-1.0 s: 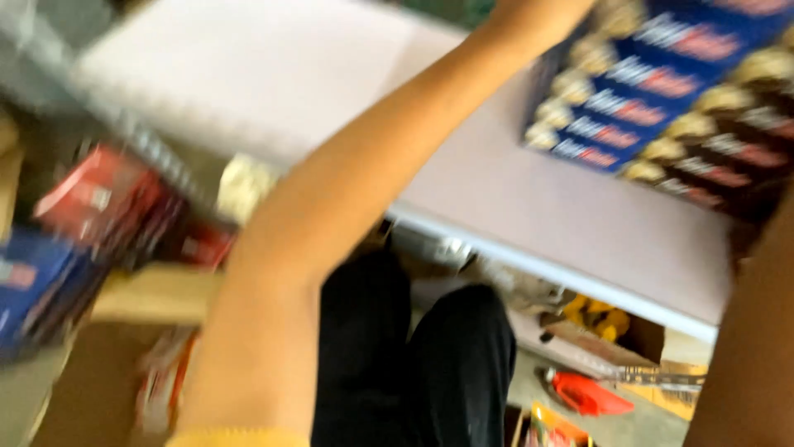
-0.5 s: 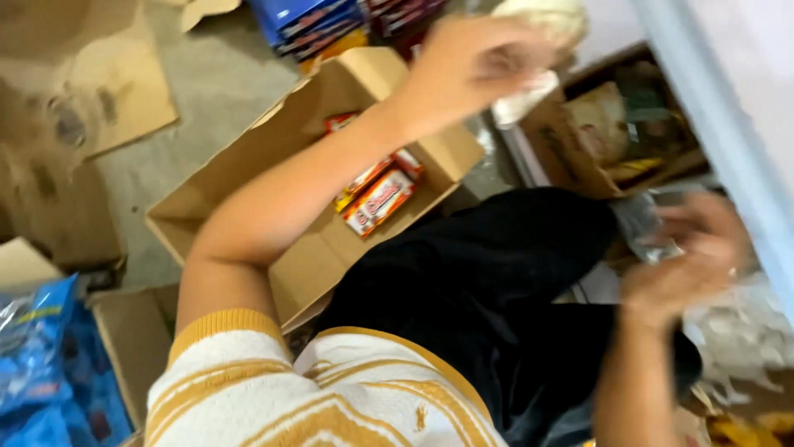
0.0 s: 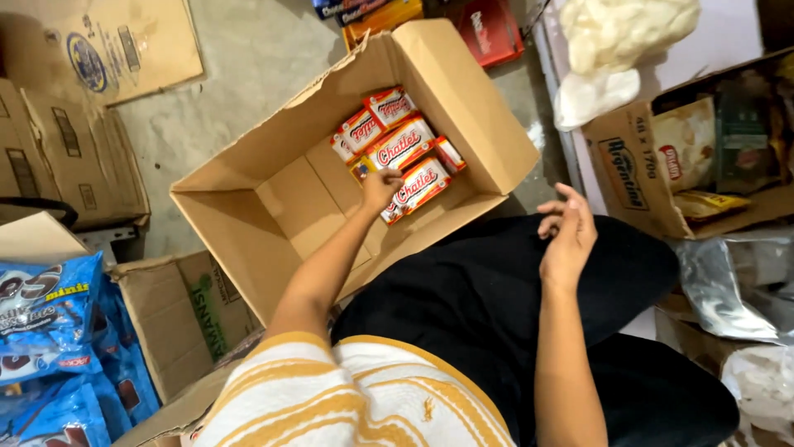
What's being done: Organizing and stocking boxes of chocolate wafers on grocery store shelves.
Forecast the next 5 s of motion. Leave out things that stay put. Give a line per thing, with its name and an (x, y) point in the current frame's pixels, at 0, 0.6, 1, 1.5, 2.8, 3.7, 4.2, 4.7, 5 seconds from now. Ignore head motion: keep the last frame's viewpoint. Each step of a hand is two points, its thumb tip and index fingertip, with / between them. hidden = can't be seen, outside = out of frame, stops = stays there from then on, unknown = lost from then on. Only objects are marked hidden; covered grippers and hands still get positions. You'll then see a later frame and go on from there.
open cardboard carton with Chatlet packs: (354, 174) (360, 172) (320, 190) (286, 173) stops
red ChocoMucho box: hidden hidden hidden hidden outside outside (499, 77) (542, 171) (572, 171)
left hand: (399, 179)/(397, 172) (350, 92)/(354, 89) (277, 124)/(283, 110) (230, 64)/(228, 57) outside (464, 13)/(464, 17) (445, 144)/(453, 141) (465, 114)/(478, 121) (471, 86)/(455, 92)
right hand: (573, 204)/(557, 188) (493, 196)/(521, 167) (463, 177)/(468, 149) (461, 205)/(461, 173) (502, 206)/(505, 186) (511, 206)/(514, 188) (611, 182)/(596, 171) (595, 197)/(594, 187) (621, 205)/(615, 198)

